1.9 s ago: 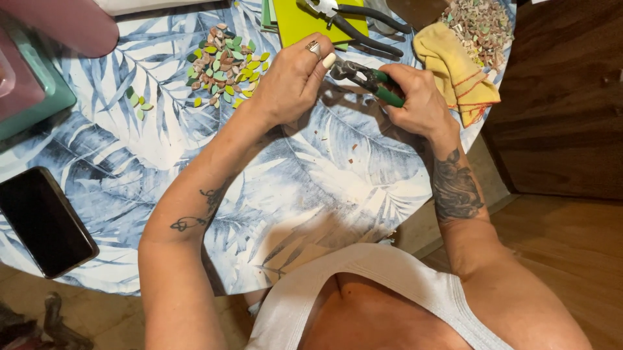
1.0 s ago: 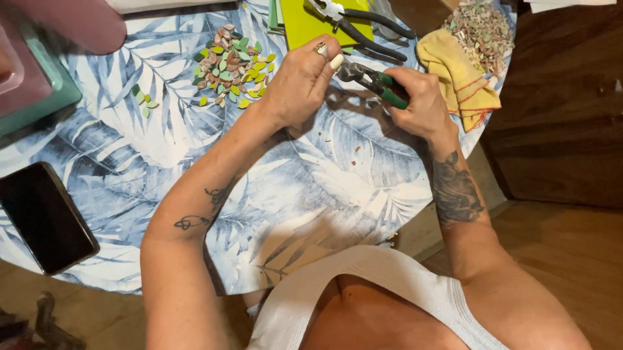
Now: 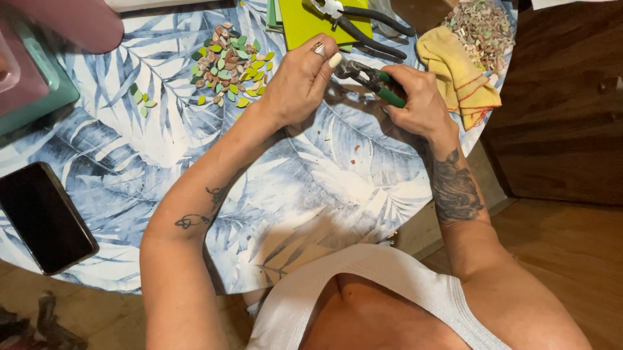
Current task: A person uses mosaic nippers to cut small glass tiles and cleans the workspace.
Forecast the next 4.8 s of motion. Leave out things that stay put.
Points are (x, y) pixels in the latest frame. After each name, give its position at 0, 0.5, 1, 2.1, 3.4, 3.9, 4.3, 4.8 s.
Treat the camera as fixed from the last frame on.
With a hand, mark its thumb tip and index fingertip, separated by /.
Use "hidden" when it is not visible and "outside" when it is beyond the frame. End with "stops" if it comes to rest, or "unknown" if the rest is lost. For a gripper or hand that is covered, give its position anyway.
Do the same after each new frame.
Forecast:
green-handled mosaic nippers: (370, 79) (371, 80) (371, 80) (371, 82) (370, 82) (372, 82) (377, 68) (417, 42)
left hand: (335, 56)/(331, 67) (336, 57)/(331, 68) (336, 59)/(331, 69) (335, 60)/(329, 70) (334, 63)/(330, 70) (335, 59)/(328, 71) (337, 54)/(331, 68) (343, 66)/(346, 62)
right hand: (386, 98)/(378, 74) (386, 98)/(378, 74) (385, 98)/(379, 78) (388, 98)/(379, 83) (386, 100)/(377, 76) (389, 96)/(384, 92) (389, 85)/(383, 72) (395, 74)/(390, 66)

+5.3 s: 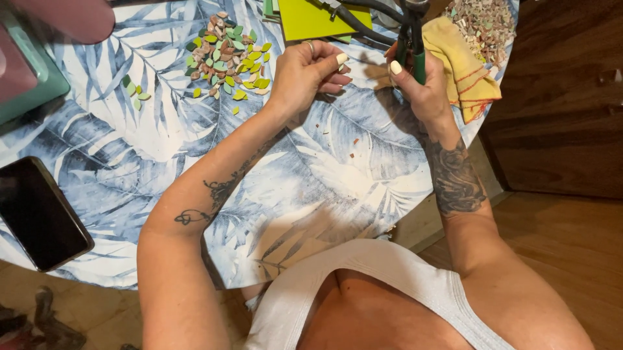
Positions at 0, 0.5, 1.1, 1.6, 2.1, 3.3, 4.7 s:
green-handled mosaic nippers: (411, 35) (407, 37) (408, 38) (405, 40) (407, 40) (383, 72) (285, 34)
yellow cloth with red stitching: (460, 68) (460, 68) (460, 68) (460, 68) (460, 68) (460, 68) (327, 121)
left hand: (341, 59)/(345, 58) (331, 44)/(343, 58) (288, 62)/(287, 54) (267, 72)/(271, 61) (275, 71)/(271, 56) (422, 95)/(428, 44) (296, 59)/(302, 40)
right hand: (391, 67)/(387, 55) (389, 68)/(387, 57) (392, 67)/(387, 55) (388, 67)/(387, 58) (389, 66)/(387, 58) (393, 167)/(415, 57) (310, 140)/(302, 115)

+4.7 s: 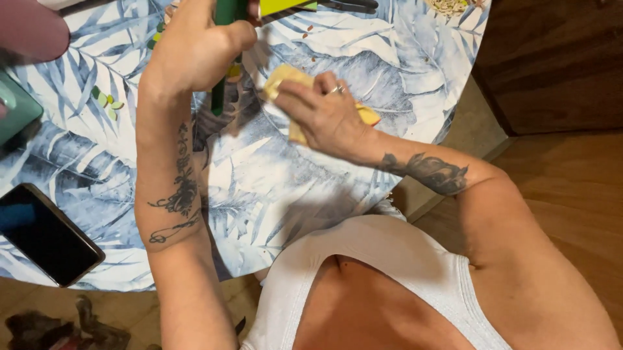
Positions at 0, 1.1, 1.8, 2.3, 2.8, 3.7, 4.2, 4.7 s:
green-handled mosaic nippers: (230, 14) (232, 10) (217, 4) (216, 5) (215, 7) (242, 9) (248, 8) (250, 1)
yellow cloth with red stitching: (304, 97) (311, 50) (335, 90) (348, 146) (381, 71) (384, 41) (356, 111) (377, 12)
left hand: (248, 38)/(250, 17) (251, 30)/(239, 18) (236, 23)/(234, 8) unknown
right hand: (288, 120)/(273, 96) (287, 75)/(287, 31) (313, 122)/(312, 101) (343, 159)/(328, 163) (374, 94)/(361, 77) (374, 40)/(367, 15) (349, 121)/(341, 110) outside

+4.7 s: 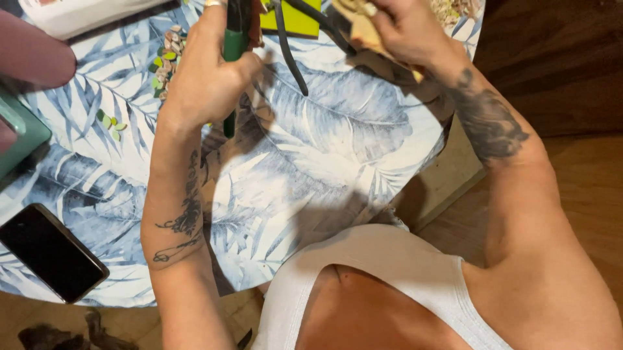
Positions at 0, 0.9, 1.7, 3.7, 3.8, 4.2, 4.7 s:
green-handled mosaic nippers: (238, 31) (245, 35) (239, 32) hidden (162, 70) (148, 30) (191, 43)
yellow cloth with red stitching: (368, 29) (351, 25) (379, 89) (291, 208) (268, 205) (378, 109) (437, 61)
right hand: (367, 15)/outside (368, 34)/(333, 8) (358, 123)/(354, 91) (300, 230)/(277, 242) (267, 221)/(247, 225) (361, 129)/(353, 107) (328, 85)/(344, 22)

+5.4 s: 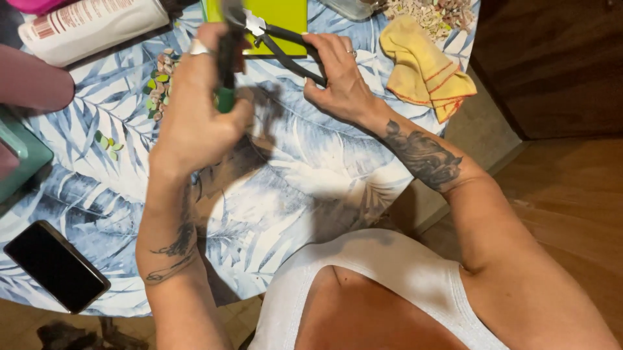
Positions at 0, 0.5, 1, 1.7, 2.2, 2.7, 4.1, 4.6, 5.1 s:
green-handled mosaic nippers: (229, 63) (297, 88) (290, 68) (316, 19) (333, 30) stops
black-handled pliers: (280, 42) (315, 22) (324, 15) (338, 37) stops
dark green tile strip: hidden hidden hidden hidden hidden hidden hidden (342, 84) (374, 62)
left hand: (241, 98)/(242, 50) (285, 124)/(287, 66) (311, 90)/(288, 49) outside unknown
right hand: (311, 80)/(306, 35) (317, 61)/(333, 16) (324, 61)/(332, 11) (319, 82)/(352, 9) (323, 78)/(353, 10) (319, 77)/(349, 11) (332, 90)/(336, 80) (358, 88)/(357, 89) (381, 71)/(381, 68)

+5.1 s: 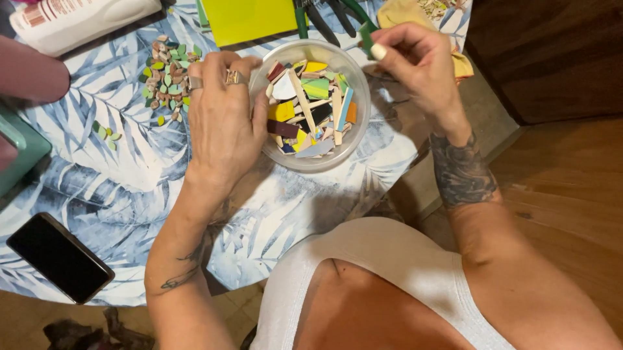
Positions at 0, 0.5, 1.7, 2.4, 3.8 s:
dark green tile strip: (367, 41) (361, 56) (354, 79) (359, 80) (360, 74)
left hand: (262, 93)/(254, 62) (260, 116)/(239, 128) (287, 130)/(301, 114) (265, 126)/(244, 141) outside
right hand: (375, 49)/(375, 47) (367, 75)/(374, 53) (370, 76)/(367, 66) (375, 77)/(372, 67) (372, 74)/(372, 65)

